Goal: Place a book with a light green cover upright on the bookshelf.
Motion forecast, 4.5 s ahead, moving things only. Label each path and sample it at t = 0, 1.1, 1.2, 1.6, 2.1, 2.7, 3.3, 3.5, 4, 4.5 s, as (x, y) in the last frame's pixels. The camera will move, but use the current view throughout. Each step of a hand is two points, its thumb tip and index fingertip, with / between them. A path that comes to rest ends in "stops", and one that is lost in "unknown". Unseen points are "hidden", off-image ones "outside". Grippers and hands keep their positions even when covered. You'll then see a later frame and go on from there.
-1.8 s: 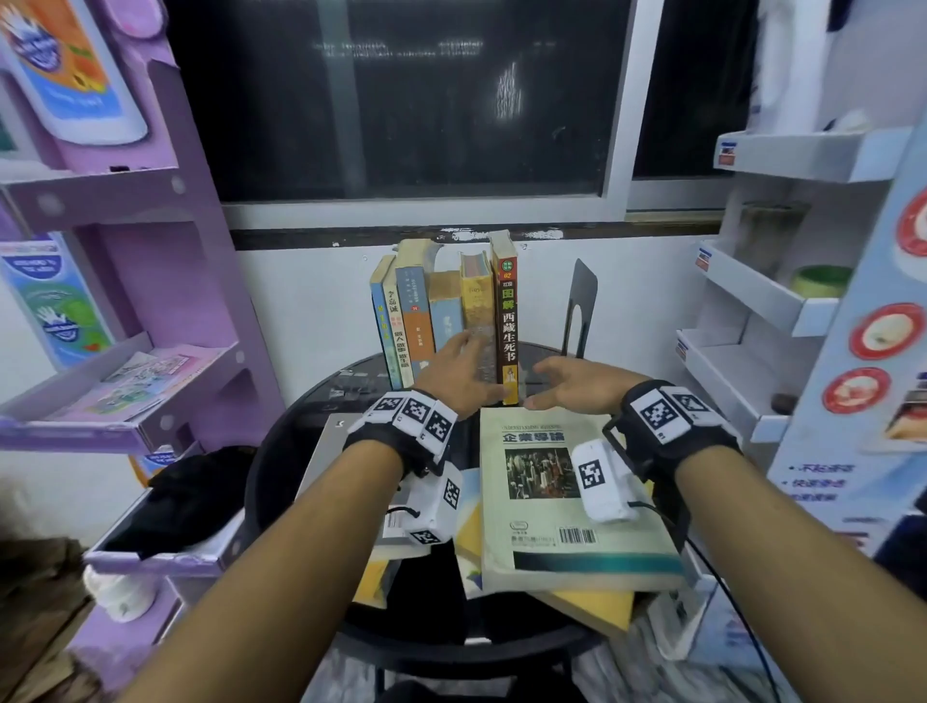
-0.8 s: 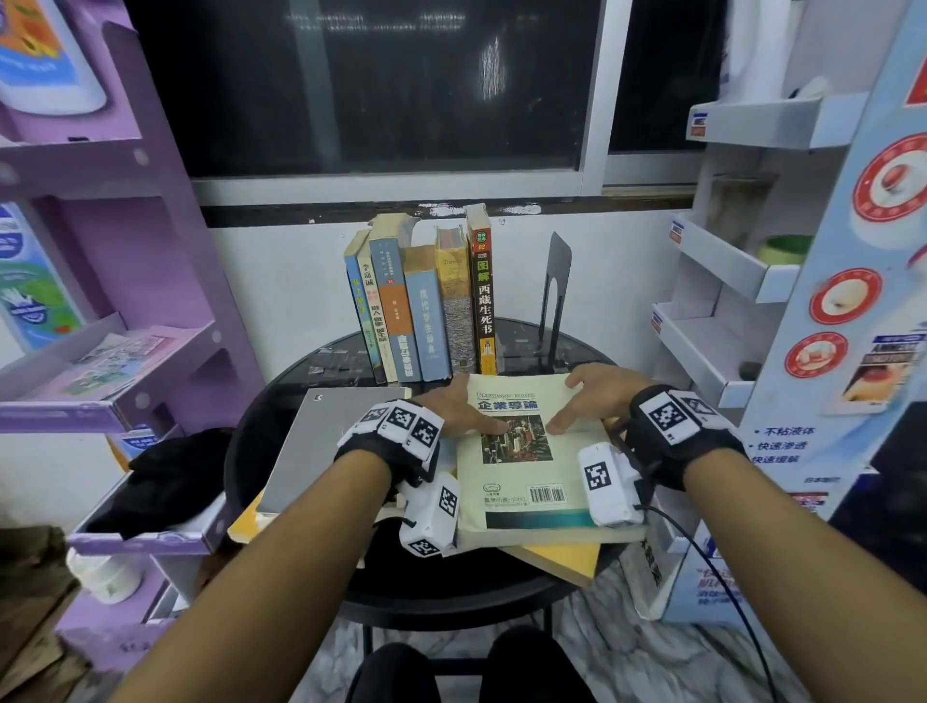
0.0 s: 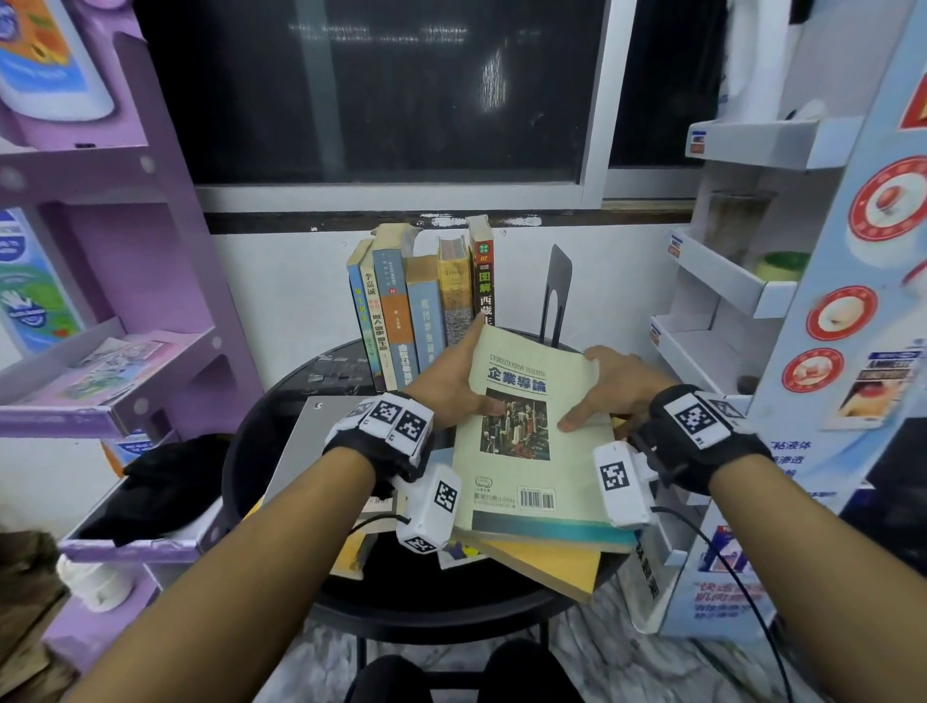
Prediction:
light green book: (536, 435) (508, 385) (508, 387) (517, 389) (524, 379) (570, 356) (556, 311) (550, 294) (512, 285) (502, 295)
left hand: (501, 408)/(476, 311) (461, 275)/(463, 282) (463, 274)/(464, 284) (471, 281)/(479, 272) (484, 268)/(489, 262) (480, 252)/(473, 226) (488, 245)/(476, 213) (489, 246)/(482, 222) stops
right hand: (557, 437)/(575, 366) (520, 311)/(553, 266) (520, 310)/(539, 264) (495, 315)/(500, 258) (522, 330)/(517, 265) (576, 288)/(573, 236) (565, 248)/(568, 225) (559, 236)/(565, 217) (507, 243)/(519, 218) (489, 247)/(491, 227)

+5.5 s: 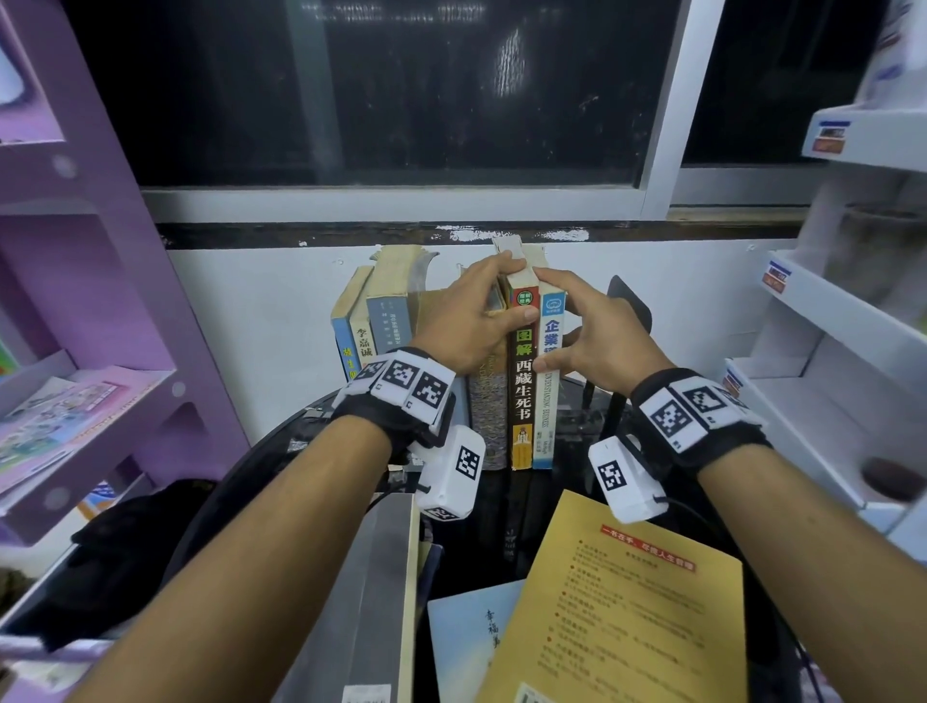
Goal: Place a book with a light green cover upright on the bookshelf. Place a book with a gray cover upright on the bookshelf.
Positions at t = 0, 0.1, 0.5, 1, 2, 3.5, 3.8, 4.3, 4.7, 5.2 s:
light green book: (549, 370) (548, 369) (548, 370) (548, 371) (548, 391) stops
gray book: (365, 609) (365, 609) (365, 609) (365, 609) (365, 609) (347, 574) (344, 568) (339, 552) (348, 516) (336, 523)
left hand: (532, 306)/(519, 262) (531, 306)/(520, 262) (533, 307)/(520, 265) (532, 314)/(520, 266) (523, 356)/(512, 284) (319, 600)/(282, 517) (296, 620)/(278, 514) (275, 612)/(269, 484) (293, 523)/(274, 459) (252, 543)/(272, 453)
right hand: (534, 366)/(532, 274) (536, 365)/(532, 274) (536, 369)/(535, 273) (535, 379)/(537, 278) (543, 392)/(564, 289) (331, 635)/(385, 538) (328, 645)/(382, 557) (326, 627)/(379, 544) (310, 572)/(399, 462) (317, 549)/(331, 439)

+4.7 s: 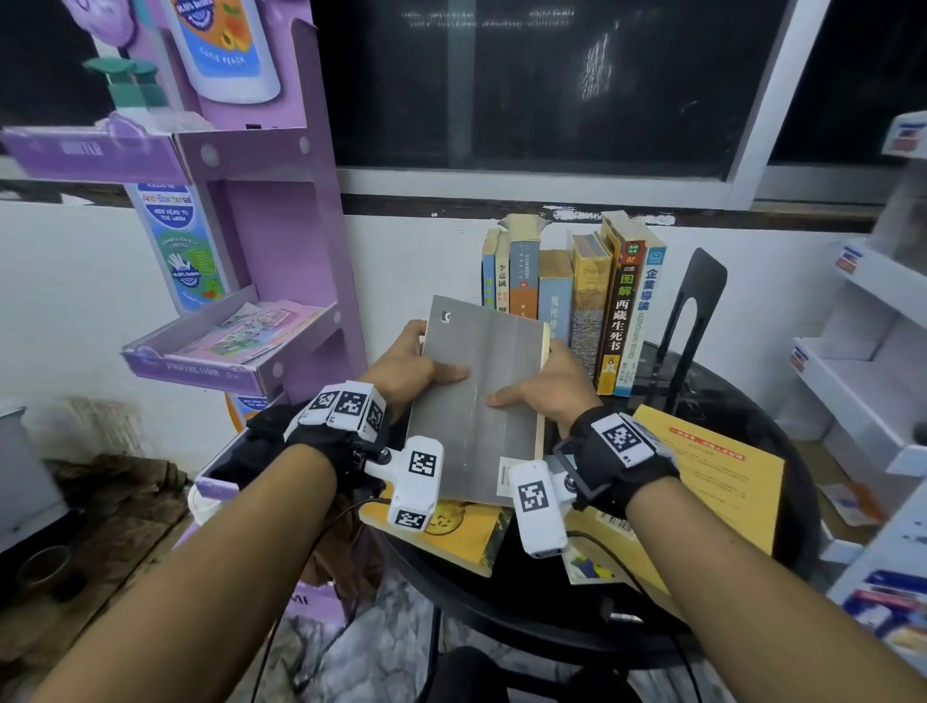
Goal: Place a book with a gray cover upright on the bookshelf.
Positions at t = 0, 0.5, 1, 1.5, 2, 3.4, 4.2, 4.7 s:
gray book: (475, 401) (480, 390) (538, 383) (659, 375) (739, 350) (664, 313) (658, 311) (654, 308)
left hand: (465, 373)/(448, 338) (458, 363)/(457, 326) (518, 350)/(525, 307) (615, 305)/(603, 265) (660, 265)/(654, 232) (648, 263)/(654, 232) (644, 267)/(649, 236) (642, 266)/(647, 237)
right hand: (477, 399)/(526, 354) (509, 356)/(511, 306) (555, 331)/(534, 266) (689, 298)/(672, 251) (759, 283)/(753, 237) (655, 274)/(665, 243) (644, 331)/(654, 243) (641, 327)/(646, 248)

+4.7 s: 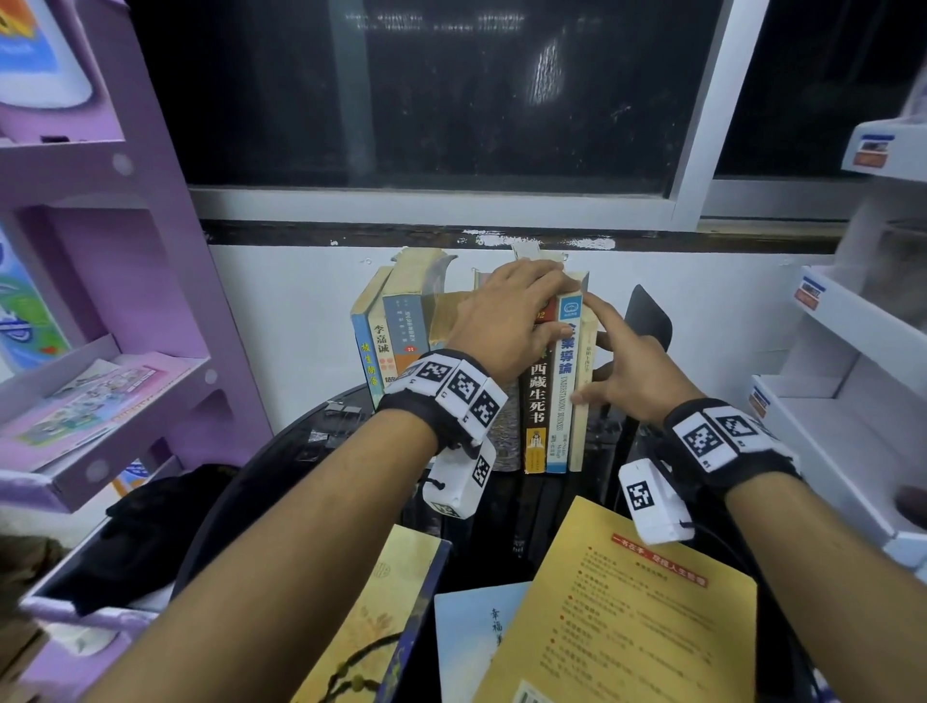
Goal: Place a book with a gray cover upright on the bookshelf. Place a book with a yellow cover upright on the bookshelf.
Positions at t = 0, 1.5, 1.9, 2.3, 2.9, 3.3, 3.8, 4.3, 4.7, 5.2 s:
gray book: (582, 384) (603, 409) stops
yellow book with red heading: (630, 619) (630, 619) (630, 619) (599, 611) (603, 607) (605, 603) (594, 540) (573, 482) (570, 496) (558, 511)
left hand: (567, 322)/(572, 283) (565, 339)/(568, 279) (569, 401)/(569, 327) (582, 535)/(546, 455) (596, 653)/(551, 548) (600, 670)/(562, 522) (586, 559)/(545, 452) (550, 494)/(516, 407) (558, 488)/(531, 412) (537, 493)/(538, 436)
right hand: (572, 397)/(573, 294) (574, 396)/(591, 291) (600, 446)/(613, 355) (626, 551)/(663, 488) (657, 615)/(711, 599) (644, 623)/(701, 568) (652, 544)/(700, 465) (633, 475)/(686, 385) (660, 484)/(663, 416) (593, 552)/(563, 379)

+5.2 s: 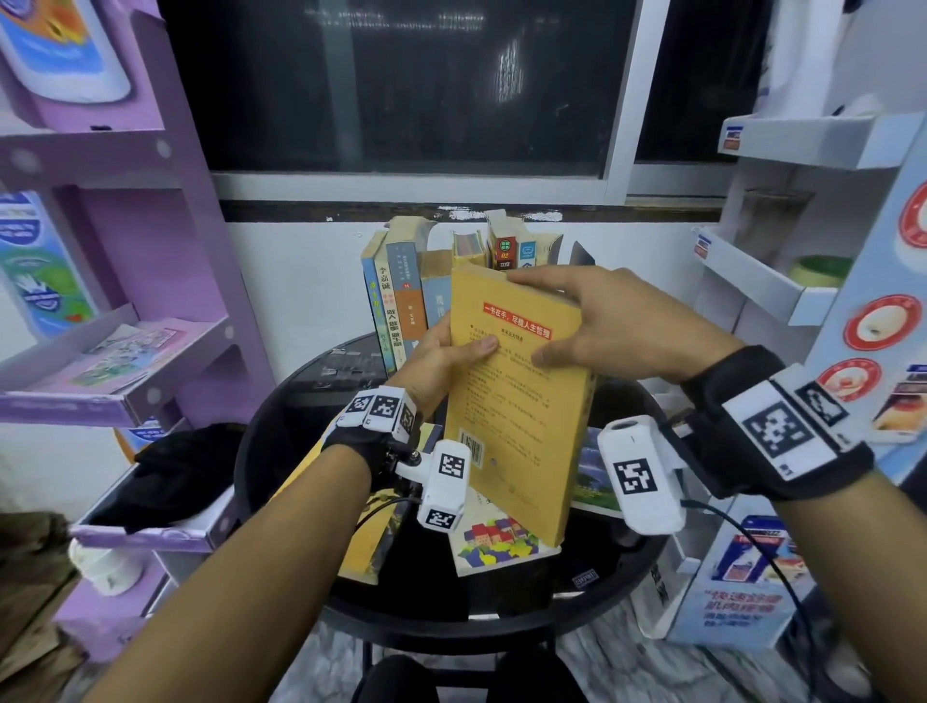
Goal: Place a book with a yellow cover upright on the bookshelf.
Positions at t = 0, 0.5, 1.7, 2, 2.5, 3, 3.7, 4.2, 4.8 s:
yellow book with red heading: (519, 401) (571, 400) (589, 303) (576, 293) (559, 291) (553, 298) stops
left hand: (497, 344)/(498, 319) (497, 313)/(494, 290) (549, 274)/(550, 244) (539, 271)/(542, 252) (541, 269)/(539, 252) (539, 270)/(535, 254) (536, 272)/(533, 226) (536, 270)/(533, 242) (539, 273)/(532, 252)
right hand: (526, 349)/(508, 260) (580, 311)/(559, 246) (600, 240)/(599, 189) (581, 240)/(584, 193) (560, 243)/(558, 204) (542, 245)/(542, 215) (539, 303)/(538, 224) (537, 299)/(534, 227) (537, 303)/(533, 230)

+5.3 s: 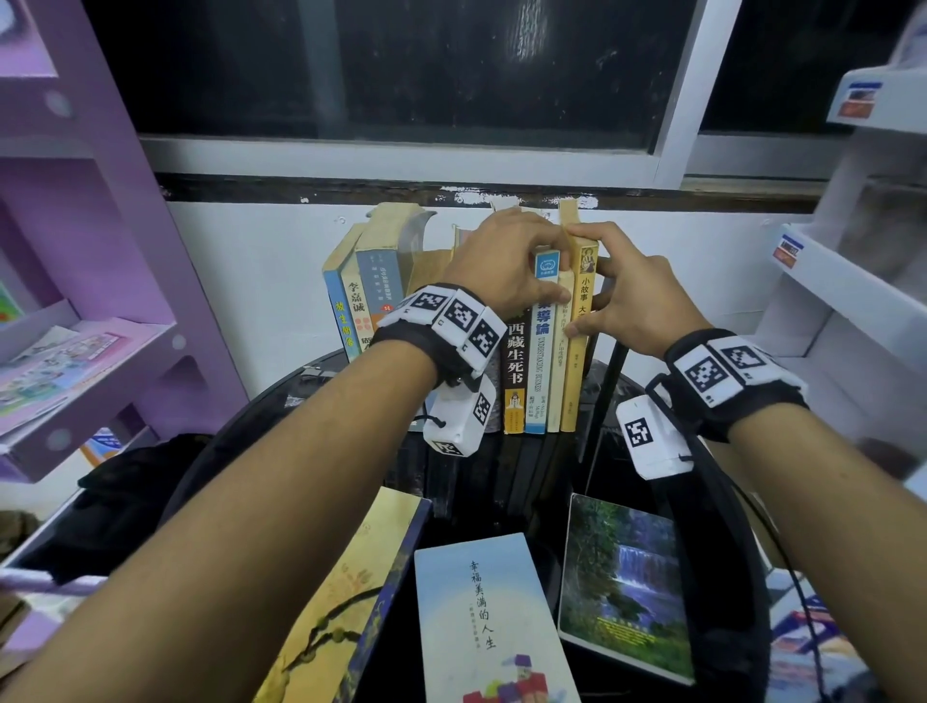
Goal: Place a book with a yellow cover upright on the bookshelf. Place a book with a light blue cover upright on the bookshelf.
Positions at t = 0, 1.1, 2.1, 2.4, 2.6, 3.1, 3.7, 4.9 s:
yellow book with red heading: (578, 330) (589, 348) stops
light blue book with colorful houses: (490, 628) (490, 628) (490, 628) (500, 625) (500, 626) (499, 622) (493, 569) (562, 504)
left hand: (572, 294)/(563, 265) (540, 314)/(550, 242) (483, 616)/(478, 502) (463, 659)/(472, 513) (464, 662)/(471, 524) (462, 666)/(472, 537) (472, 562)/(463, 476) (540, 407)/(542, 353)
right hand: (565, 335)/(566, 235) (576, 338)/(597, 245) (501, 589)/(502, 504) (509, 630)/(504, 518) (510, 629)/(506, 521) (506, 635)/(496, 534) (506, 566)/(496, 476) (601, 469)/(590, 403)

